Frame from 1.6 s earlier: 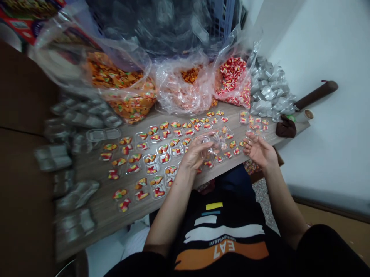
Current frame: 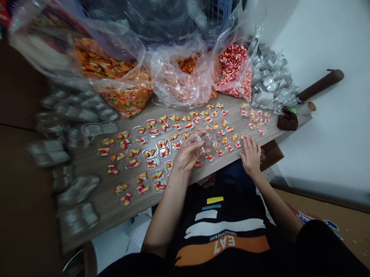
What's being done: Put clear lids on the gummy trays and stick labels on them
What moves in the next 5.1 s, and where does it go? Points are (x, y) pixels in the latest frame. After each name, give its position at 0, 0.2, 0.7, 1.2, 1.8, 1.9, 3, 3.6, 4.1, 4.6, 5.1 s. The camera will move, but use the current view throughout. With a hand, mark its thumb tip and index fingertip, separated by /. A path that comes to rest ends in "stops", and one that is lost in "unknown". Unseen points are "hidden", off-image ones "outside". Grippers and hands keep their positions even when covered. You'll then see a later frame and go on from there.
stack of clear plastic lids: (205, 142) (206, 141) (205, 143) (208, 141) (219, 148) (220, 149) (230, 161) (205, 151) (197, 152) stops
clear tray of gummies: (245, 140) (245, 140) hidden hidden (247, 128) stops
clear plastic lid: hidden hidden hidden hidden hidden hidden (233, 156) (235, 141) hidden hidden hidden
left hand: (204, 143)/(204, 128) (205, 142)/(204, 128) (206, 143)/(206, 133) (209, 141)/(209, 128) (223, 147)/(225, 137) (225, 148)/(227, 139) (234, 161)/(237, 145) (208, 152)/(210, 136) (203, 152)/(205, 137) stops
right hand: (239, 153)/(244, 138) (240, 152)/(244, 138) (240, 146)/(245, 133) (238, 144)/(239, 129) (246, 133)/(244, 124) (250, 132)/(246, 125) (241, 148)/(235, 138) (233, 140)/(236, 132) (228, 149)/(231, 135) (231, 150)/(236, 135) (232, 153)/(236, 138)

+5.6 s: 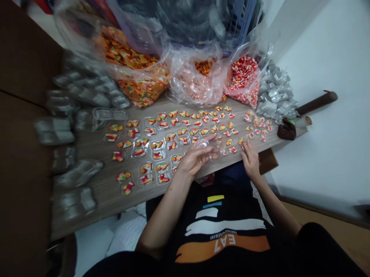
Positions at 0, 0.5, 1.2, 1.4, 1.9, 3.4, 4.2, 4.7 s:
stack of clear plastic lids: (206, 148) (206, 148) (220, 147) (224, 147) (223, 151) (208, 149) (209, 150) (212, 148)
clear plastic lid: (242, 143) (245, 143) (253, 130) (251, 131) (251, 131) hidden hidden hidden
clear tray of gummies: (242, 143) (245, 144) (253, 130) (251, 131) (251, 131) hidden hidden hidden
clear plastic lid: hidden hidden hidden hidden (233, 148) (237, 129) hidden hidden
clear tray of gummies: (232, 129) (232, 129) (232, 129) (232, 129) (232, 129) (232, 129) (232, 129) (239, 124)
left hand: (213, 149)/(213, 132) (213, 148)/(213, 133) (226, 147)/(226, 135) (231, 146)/(228, 135) (229, 149)/(225, 142) (213, 145)/(210, 138) (214, 145)/(211, 137) (216, 143)/(213, 133)
right hand: (242, 153)/(243, 142) (242, 145)/(245, 138) (250, 135)/(248, 131) (234, 145)/(231, 140) (236, 153)/(235, 143) (236, 132)/(236, 124) (233, 139)/(235, 126) (231, 141)/(232, 127)

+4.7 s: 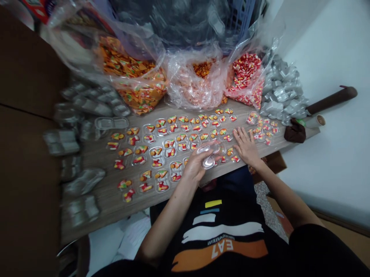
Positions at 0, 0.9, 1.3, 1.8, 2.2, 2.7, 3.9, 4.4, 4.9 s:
stack of clear plastic lids: (210, 155) (202, 157) (219, 151) (210, 161) (212, 165) (224, 172) (220, 170) (216, 171) (216, 173)
clear tray of gummies: (242, 128) (253, 120) (252, 120) (252, 120) (252, 120) (252, 120) hidden hidden hidden
clear plastic lid: hidden hidden (226, 147) (244, 158) (239, 157) (236, 163) (227, 161) stops
left hand: (214, 150)/(212, 139) (207, 151)/(205, 141) (223, 151)/(220, 142) (215, 156)/(213, 150) (218, 160)/(218, 155) (234, 170)/(235, 162) (229, 159)/(224, 159) (225, 158)/(222, 157) (226, 162)/(222, 160)
right hand: (233, 145)/(233, 131) (252, 122)/(252, 114) (230, 143)/(227, 136) (246, 156)/(248, 150) (241, 156)/(243, 152) (240, 158)/(237, 155) (230, 161)/(230, 151) (229, 165)/(228, 153) (232, 165)/(230, 154)

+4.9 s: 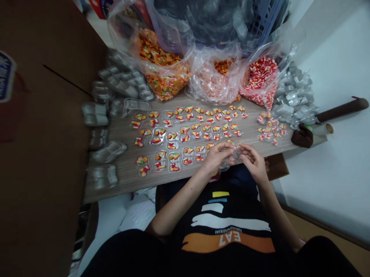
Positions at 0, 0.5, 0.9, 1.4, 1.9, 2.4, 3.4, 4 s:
stack of clear plastic lids: (226, 159) (223, 159) (219, 158) (200, 150) (200, 151) (200, 150) (210, 148) (202, 152)
clear plastic lid: (237, 152) (234, 152) (241, 147) (242, 151) hidden hidden hidden (247, 145)
clear tray of gummies: (240, 149) (240, 149) (240, 149) (240, 149) (240, 149) (240, 149) hidden (247, 145)
left hand: (238, 149)/(233, 149) (235, 149)/(230, 148) (230, 147)/(227, 147) (207, 139)/(203, 138) (205, 139)/(202, 139) (205, 139)/(202, 138) (213, 136)/(211, 135) (209, 140)/(204, 140)
right hand: (241, 156)/(240, 146) (239, 156)/(237, 146) (247, 150)/(246, 143) (240, 153)/(243, 144) (234, 160)/(240, 147) (233, 160)/(238, 146) (238, 154)/(243, 141) (246, 148)/(247, 140)

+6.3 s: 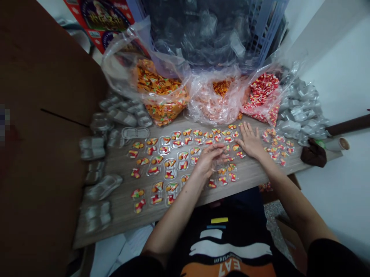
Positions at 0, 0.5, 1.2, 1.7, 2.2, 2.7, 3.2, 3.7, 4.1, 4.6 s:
stack of clear plastic lids: (217, 159) (219, 158) (221, 159) (219, 161) (220, 160) (221, 158) (227, 153) (224, 157) (205, 159) (201, 161)
clear plastic lid: hidden hidden hidden hidden hidden hidden (234, 150) (232, 156) (235, 129) (237, 132)
left hand: (225, 151)/(223, 147) (227, 145)/(227, 143) (226, 147)/(228, 144) (223, 150)/(226, 146) (226, 148)/(228, 145) (227, 148)/(226, 146) (232, 146)/(229, 146) (232, 151)/(234, 149) (214, 149)/(212, 147) (208, 148)/(207, 148)
right hand: (235, 138)/(240, 125) (235, 136)/(240, 123) (235, 132)/(239, 122) (237, 134)/(241, 123) (235, 134)/(238, 122) (243, 133)/(242, 125) (239, 142)/(238, 144) (238, 152)/(231, 156) (233, 127)/(236, 122) (236, 131)/(239, 124)

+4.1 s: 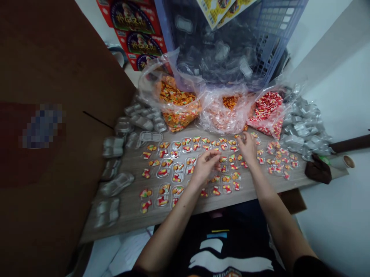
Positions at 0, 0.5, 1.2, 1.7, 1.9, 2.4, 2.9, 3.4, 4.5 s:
stack of clear plastic lids: (213, 165) (209, 166) (208, 165) (208, 165) (209, 164) (209, 165) (208, 164) (208, 171) (233, 164)
clear tray of gummies: (239, 139) (239, 139) (239, 139) hidden hidden hidden hidden (245, 142) (250, 142)
left hand: (222, 155)/(220, 154) (216, 154)/(215, 154) (216, 154)/(215, 153) (215, 154)/(214, 153) (216, 154)/(214, 153) (216, 154)/(215, 152) (215, 153)/(214, 152) (216, 158)/(214, 155) (243, 153)/(241, 151)
right hand: (239, 137)/(242, 133) (242, 141)/(245, 135) (240, 143)/(244, 137) (236, 157)/(239, 143) (235, 157)/(238, 143) (237, 155)/(239, 141) (240, 151)/(243, 140) (242, 149)/(244, 139) (245, 143)/(248, 142)

